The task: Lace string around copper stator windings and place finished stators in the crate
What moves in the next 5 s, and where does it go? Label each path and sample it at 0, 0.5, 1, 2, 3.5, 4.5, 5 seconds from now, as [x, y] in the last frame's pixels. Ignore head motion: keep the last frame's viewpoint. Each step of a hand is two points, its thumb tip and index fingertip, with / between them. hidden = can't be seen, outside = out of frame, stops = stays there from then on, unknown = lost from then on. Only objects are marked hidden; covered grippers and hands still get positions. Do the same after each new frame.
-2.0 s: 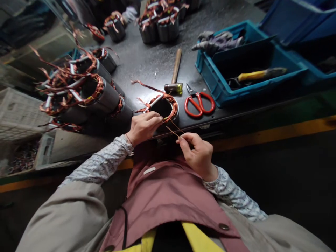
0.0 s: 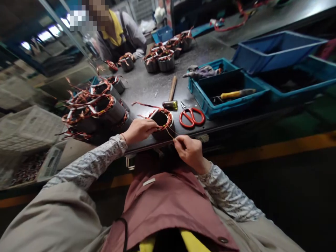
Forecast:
thin lacing string: [170, 134] [166, 134] [164, 132] [165, 131] [166, 130] [162, 142] [157, 134]
left hand: [157, 128]/[157, 129] [157, 129]/[160, 126] [158, 123]/[158, 127] [168, 124]/[167, 128] [159, 130]/[164, 125] [160, 133]/[161, 133] [155, 132]/[156, 131]
right hand: [175, 139]/[174, 140] [169, 139]/[168, 141] [166, 133]/[164, 134] [167, 138]/[163, 139] [174, 135]/[174, 142] [172, 139]/[169, 147] [163, 133]/[157, 127]

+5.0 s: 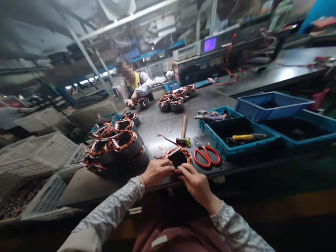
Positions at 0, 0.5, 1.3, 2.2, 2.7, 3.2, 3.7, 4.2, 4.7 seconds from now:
copper-wound stator: [179, 161] [174, 153] hidden [179, 155] [177, 158] [179, 156] stops
thin lacing string: [176, 170] [183, 166] hidden [173, 175] [181, 175] [182, 170] [181, 173] stops
left hand: [175, 168]/[175, 167] [174, 163]/[176, 160] unknown
right hand: [182, 170]/[175, 163] [187, 174]/[186, 175] [156, 159]/[156, 169] [163, 181]/[164, 195] [185, 202]/[181, 192] [185, 175]/[184, 177] [183, 175]/[181, 181] [190, 176]/[188, 180] [189, 177]/[188, 185]

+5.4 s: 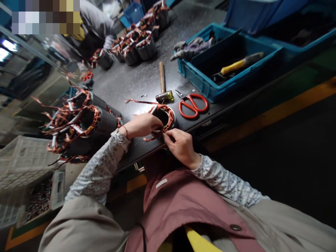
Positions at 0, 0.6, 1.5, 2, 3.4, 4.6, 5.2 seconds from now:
red-handled scissors: [192, 105] [192, 105] [192, 105] [192, 105] [192, 105] [211, 131] [191, 127]
left hand: [157, 126]/[162, 128] [156, 123]/[157, 127] [167, 128]/[167, 134] [164, 136]/[167, 137] [163, 132]/[163, 130] [164, 140]/[169, 141] [162, 142]/[169, 144]
right hand: [165, 133]/[165, 138] [163, 142]/[161, 150] [172, 137]/[167, 139] [169, 134]/[167, 138] [167, 144]/[169, 153] [200, 139]/[191, 128] [174, 139]/[174, 135]

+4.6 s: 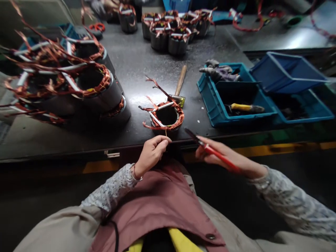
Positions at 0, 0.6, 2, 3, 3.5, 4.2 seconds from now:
copper-wound stator: [166, 119] [166, 119] [166, 119] [164, 116] [140, 75] [134, 70]
red-handled scissors: [211, 150] [198, 140] [197, 149] [202, 117] [192, 124] [201, 116]
left hand: [169, 140]/[171, 143] [164, 142]/[169, 145] [166, 152]/[170, 149] [170, 130]/[174, 121] [144, 79]/[144, 77] [179, 45]/[184, 38]
right hand: [201, 154]/[192, 139] [181, 144]/[175, 139] [183, 152]/[182, 148] [190, 107]/[197, 118] [191, 119]/[190, 109] [196, 115]/[198, 109]

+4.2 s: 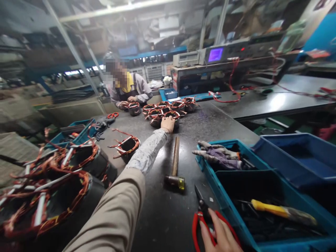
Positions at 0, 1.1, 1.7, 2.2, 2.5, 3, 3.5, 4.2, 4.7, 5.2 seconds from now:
copper-wound stator: [171, 122] hidden [130, 234] [129, 231] [134, 231] [139, 245] stops
red-handled scissors: [209, 223] [188, 200] [197, 203] stops
right hand: [201, 222]/[202, 208] [190, 202]/[193, 195] outside [138, 220]/[148, 222] [138, 234]/[147, 226] outside unknown

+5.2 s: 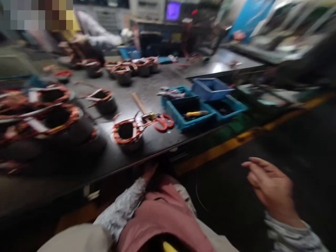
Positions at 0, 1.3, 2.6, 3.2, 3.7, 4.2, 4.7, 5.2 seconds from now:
thin lacing string: [198, 195] [132, 147] [134, 148] [130, 150] [126, 153] [126, 148] [130, 146] [131, 143]
left hand: [164, 158]/[163, 154] [128, 145]/[133, 145] [136, 149]/[137, 153] [129, 160]/[129, 156] [126, 157]/[125, 153] [127, 153]/[128, 155] [128, 143]/[129, 144] [130, 146]/[132, 148]
right hand: [243, 162]/[245, 161] [129, 148]/[130, 150] [137, 153]/[134, 158] [131, 147]/[134, 153] [126, 146]/[131, 149] [125, 145]/[129, 149] [131, 149]/[127, 151] [133, 147]/[130, 149]

